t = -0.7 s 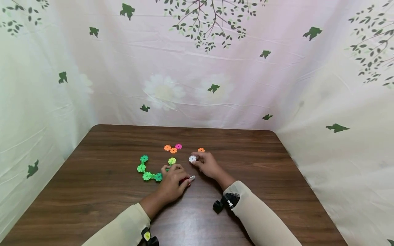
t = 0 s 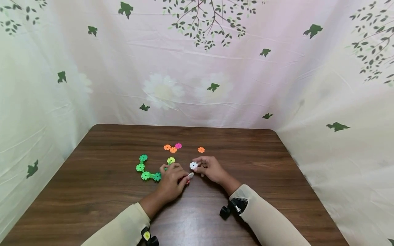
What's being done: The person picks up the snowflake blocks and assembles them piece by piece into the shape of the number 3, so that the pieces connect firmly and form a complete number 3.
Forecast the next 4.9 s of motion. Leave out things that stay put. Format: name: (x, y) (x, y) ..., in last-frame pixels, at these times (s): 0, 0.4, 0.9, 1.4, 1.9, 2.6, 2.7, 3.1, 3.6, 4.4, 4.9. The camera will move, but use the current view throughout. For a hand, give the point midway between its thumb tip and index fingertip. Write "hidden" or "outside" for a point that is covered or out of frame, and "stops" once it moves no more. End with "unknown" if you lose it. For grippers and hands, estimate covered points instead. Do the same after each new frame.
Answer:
white snowflake block: (193, 165) (193, 167) (193, 169) (193, 169) (192, 170) (191, 170) (190, 170) (191, 174) stops
right hand: (195, 167) (195, 169) (196, 172) (196, 173) (195, 174) (193, 173) (194, 171) (195, 167) (195, 162) (187, 154) (184, 150)

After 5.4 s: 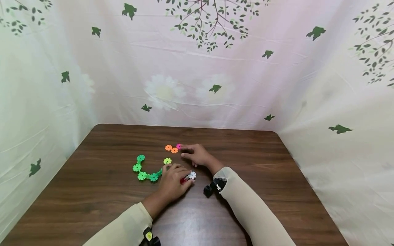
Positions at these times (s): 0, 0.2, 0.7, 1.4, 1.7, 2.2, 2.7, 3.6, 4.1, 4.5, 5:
pink snowflake block: (179, 146) (180, 148) (183, 151) (186, 153) (188, 155) (194, 163) (195, 167) (196, 169) stops
right hand: (182, 152) (184, 153) (185, 152) (188, 154) (190, 156) (196, 165) (198, 170) (198, 172) stops

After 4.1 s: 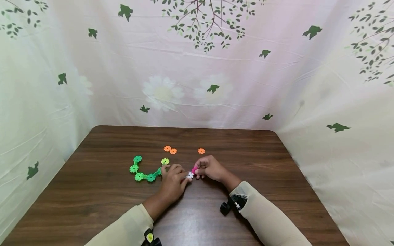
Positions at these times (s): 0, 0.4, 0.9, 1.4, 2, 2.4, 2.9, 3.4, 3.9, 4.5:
right hand: (196, 174) (196, 175) (197, 176) (196, 175) (195, 174) (197, 169) (197, 163) (192, 160) (186, 157) (181, 153)

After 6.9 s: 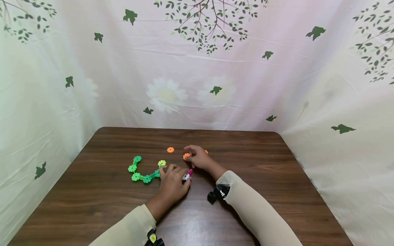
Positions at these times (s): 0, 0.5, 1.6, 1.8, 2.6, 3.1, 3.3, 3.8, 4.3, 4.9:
orange snowflake block: (187, 156) (193, 163) (194, 167) (193, 168) (194, 168) (194, 169) (194, 168) (194, 168) (195, 169) (196, 172)
right hand: (186, 156) (194, 163) (195, 169) (195, 169) (196, 171) (197, 172) (196, 171) (195, 171) (193, 171) (194, 177)

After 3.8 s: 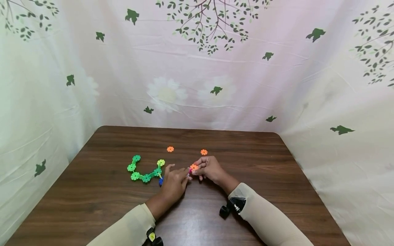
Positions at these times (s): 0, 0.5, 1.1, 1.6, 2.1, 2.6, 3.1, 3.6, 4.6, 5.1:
multicolored snowflake block assembly: (146, 178) (148, 176) (149, 175) (151, 176) (149, 172) (153, 169) stops
left hand: (193, 175) (193, 174) (192, 179) (192, 179) (190, 177) (193, 178) stops

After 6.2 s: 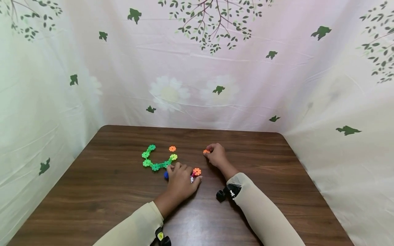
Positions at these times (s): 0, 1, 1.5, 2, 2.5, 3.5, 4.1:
multicolored snowflake block assembly: (155, 167) (155, 167) (154, 167) (154, 167) (155, 168) (149, 164) (147, 160)
orange snowflake block: (196, 172) (195, 171) (195, 171) (195, 171) (195, 172) (184, 179) (181, 179)
orange snowflake block: (206, 152) (200, 163) (199, 165) (199, 166) (198, 168) (187, 175) (185, 176)
left hand: (200, 176) (198, 175) (198, 175) (198, 176) (198, 176) (187, 181) (185, 180)
right hand: (208, 153) (202, 165) (202, 167) (200, 168) (200, 169) (195, 158) (180, 152)

